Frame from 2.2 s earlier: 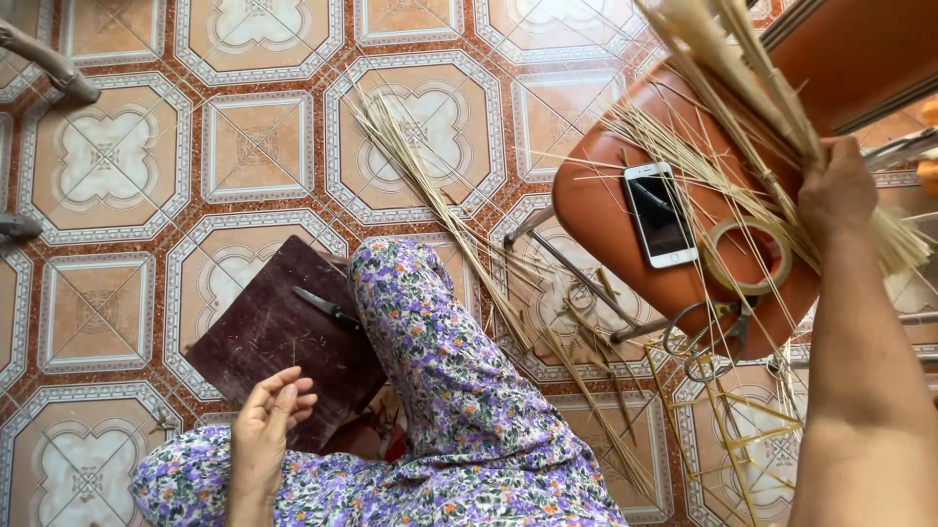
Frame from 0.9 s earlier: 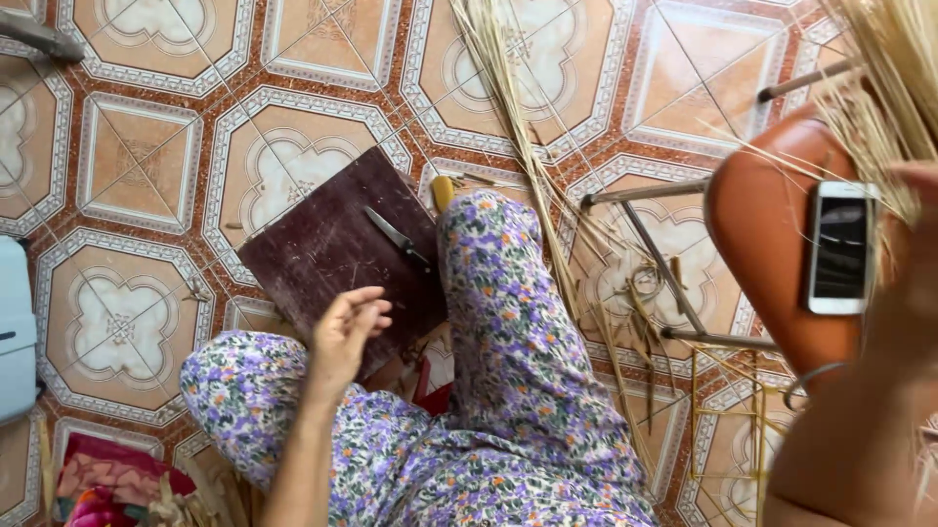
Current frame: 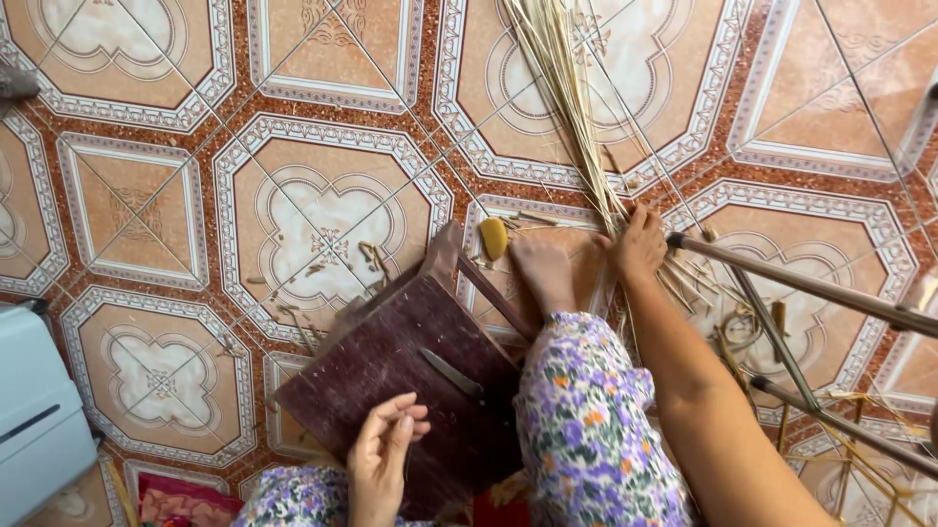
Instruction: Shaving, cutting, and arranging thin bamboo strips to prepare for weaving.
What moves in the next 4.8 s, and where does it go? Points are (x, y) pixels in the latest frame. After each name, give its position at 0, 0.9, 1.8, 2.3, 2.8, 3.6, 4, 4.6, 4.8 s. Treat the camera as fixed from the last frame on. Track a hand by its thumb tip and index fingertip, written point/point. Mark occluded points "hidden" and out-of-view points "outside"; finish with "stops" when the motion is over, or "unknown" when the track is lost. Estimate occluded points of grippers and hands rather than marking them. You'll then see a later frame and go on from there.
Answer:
tied bundle of thin bamboo strips: (605, 208) (661, 256) hidden outside outside outside outside outside outside
right hand: (598, 239)/(642, 206) (658, 247)/(645, 260) outside outside outside outside outside outside/(538, 489) (525, 478)/(522, 438)

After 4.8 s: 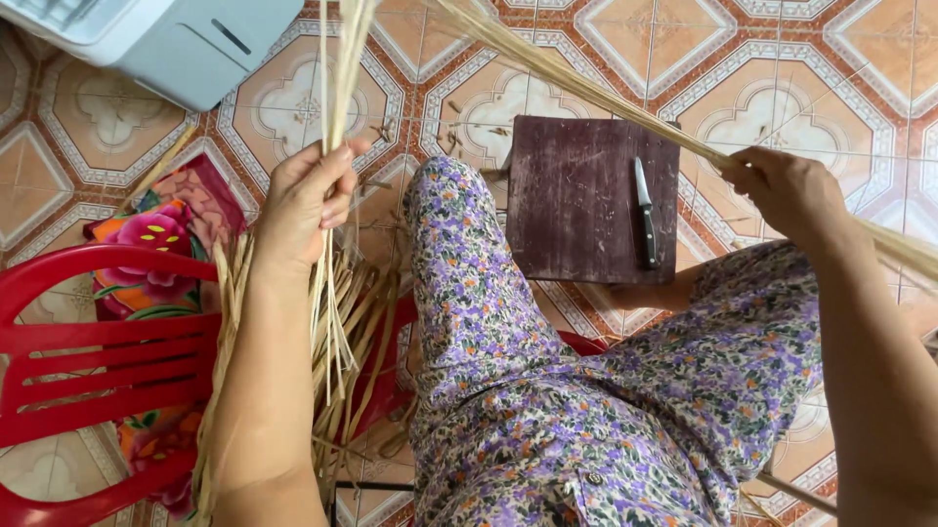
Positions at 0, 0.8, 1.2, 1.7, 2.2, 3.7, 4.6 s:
tied bundle of thin bamboo strips: (706, 152) (679, 153) (681, 163) (576, 377) stops
small bunch of flat bamboo strips: (336, 139) (267, 159) (286, 159) (448, 111) outside (570, 109) (592, 116)
black-handled knife: (645, 211) (645, 211) (645, 211) (645, 211) (638, 203) (672, 158) (676, 161)
left hand: (339, 150)/(363, 150) (249, 149)/(295, 147) (285, 160)/(317, 166) (451, 113)/(470, 120) outside (519, 111)/(519, 107) (546, 143)/(549, 123)
right hand: (732, 173)/(733, 165) (704, 168)/(714, 165) (724, 192)/(727, 187) (661, 347)/(642, 326) (630, 235)/(653, 212) (676, 172)/(682, 168) (678, 175)/(680, 155)

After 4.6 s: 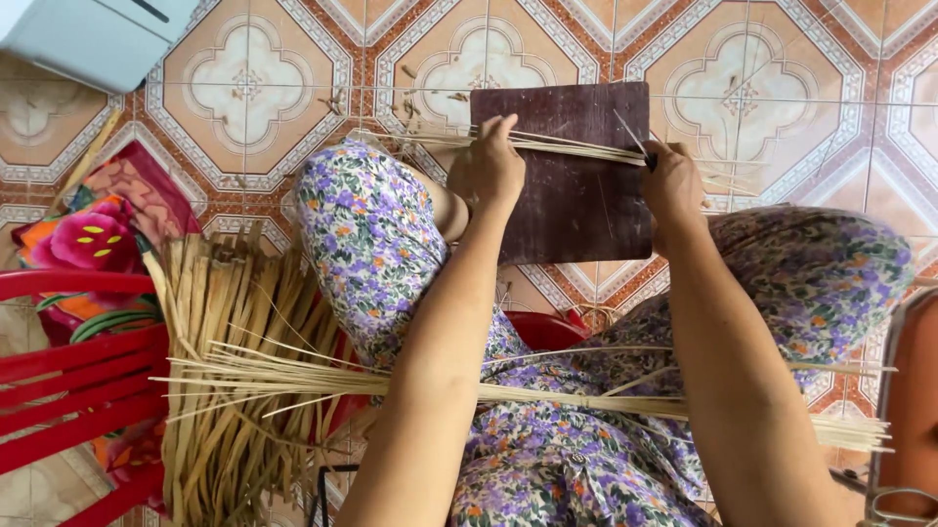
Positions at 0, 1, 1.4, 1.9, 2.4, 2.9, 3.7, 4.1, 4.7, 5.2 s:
small bunch of flat bamboo strips: (542, 143) (617, 131) (655, 107) (645, 92) (575, 103) stops
black-handled knife: (643, 151) (633, 155) (622, 162) (601, 160) (632, 137) (638, 41) (725, 74) (631, 331) (796, 68) (666, 57)
single long bamboo strip: hidden hidden (495, 117) (496, 94) outside outside outside outside outside (596, 39)
left hand: (505, 141)/(507, 120) (517, 144)/(520, 148) (493, 118)/(498, 120) (488, 104)/(490, 95) outside outside outside outside outside (612, 43)/outside
right hand: (646, 167)/(648, 145) (629, 168)/(633, 148) (625, 165)/(615, 142) (621, 173)/(599, 139) (622, 145)/(615, 120) (602, 51)/(596, 17) (707, 69)/(723, 43) (615, 339)/(619, 321) (722, 78)/(730, 15) (619, 56)/(604, 57)

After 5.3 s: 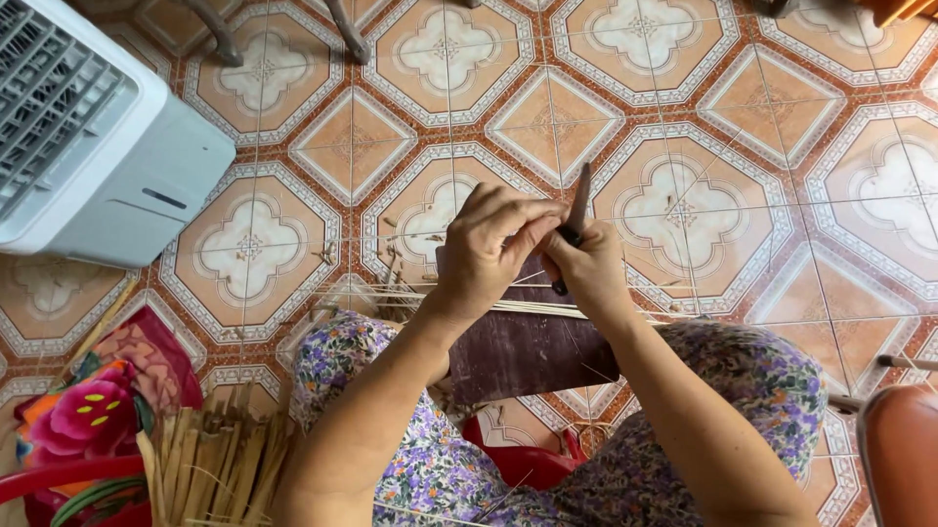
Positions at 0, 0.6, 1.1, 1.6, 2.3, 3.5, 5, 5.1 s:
black-handled knife: (575, 228) (574, 275) (564, 277) (560, 278) (568, 276) (568, 279) (563, 266) (567, 265)
left hand: (553, 221)/(554, 195) (540, 231)/(543, 209) (541, 236)/(545, 215) (538, 231)/(543, 208) (546, 239)/(549, 215) (546, 241)/(545, 213) (545, 237)/(547, 226) (545, 239)/(547, 222)
right hand: (543, 227)/(537, 237) (580, 261)/(560, 206) (575, 265)/(552, 217) (565, 270)/(551, 215) (577, 263)/(559, 220) (578, 270)/(566, 222) (575, 248)/(558, 220) (578, 244)/(562, 218)

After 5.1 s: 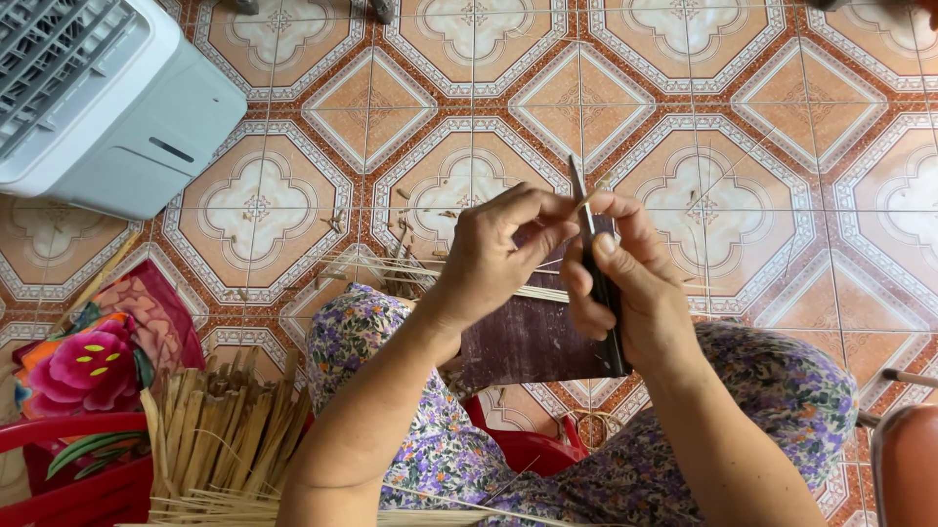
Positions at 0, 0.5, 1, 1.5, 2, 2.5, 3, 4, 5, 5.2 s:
black-handled knife: (594, 258) (603, 249) (603, 246) (595, 229) (615, 247) (675, 229) (687, 231) (649, 261) (695, 230) (695, 228)
single long bamboo strip: (585, 201) (607, 188) (639, 169) (580, 218) (632, 199) (681, 207) (681, 217) (626, 259) (613, 271) (609, 272)
left hand: (569, 227)/(574, 209) (570, 224)/(581, 204) (556, 192)/(558, 175) (548, 227)/(570, 255) (564, 261)/(569, 288) (538, 297)/(537, 320) (491, 330)/(496, 349) (542, 323)/(546, 357) (444, 403)/(444, 428) (430, 411)/(431, 434)
right hand: (608, 236)/(591, 206) (619, 217)/(601, 199) (618, 211)/(607, 195) (590, 236)/(605, 208) (613, 247)/(610, 206) (673, 224)/(679, 192) (686, 230)/(694, 202) (648, 262)/(646, 236) (693, 222)/(695, 197) (694, 219)/(696, 194)

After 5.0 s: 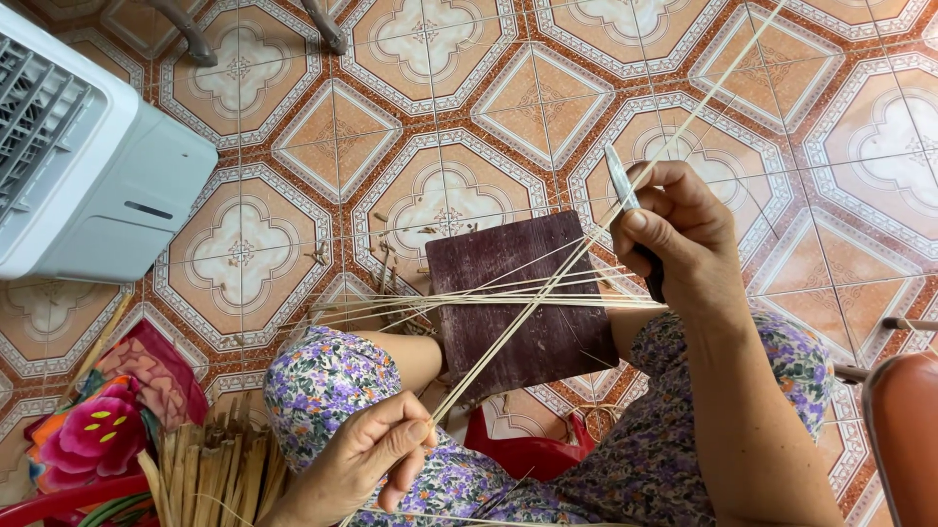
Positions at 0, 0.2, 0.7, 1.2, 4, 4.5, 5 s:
black-handled knife: (635, 220) (636, 217) (632, 214) (650, 199) hidden hidden (660, 230)
single long bamboo strip: (564, 271) (562, 272) (546, 279) (534, 291) (442, 368) (535, 514) (517, 496)
left hand: (422, 424)/(427, 448) (411, 433)/(417, 456) (379, 452)/(384, 475) (352, 471)/(361, 487) (414, 382)/(422, 388) (490, 504)/(491, 510) (470, 268)/(474, 269)
right hand: (631, 213)/(630, 187) (633, 208)/(632, 183) (628, 205)/(629, 180) (649, 188)/(649, 167) unknown

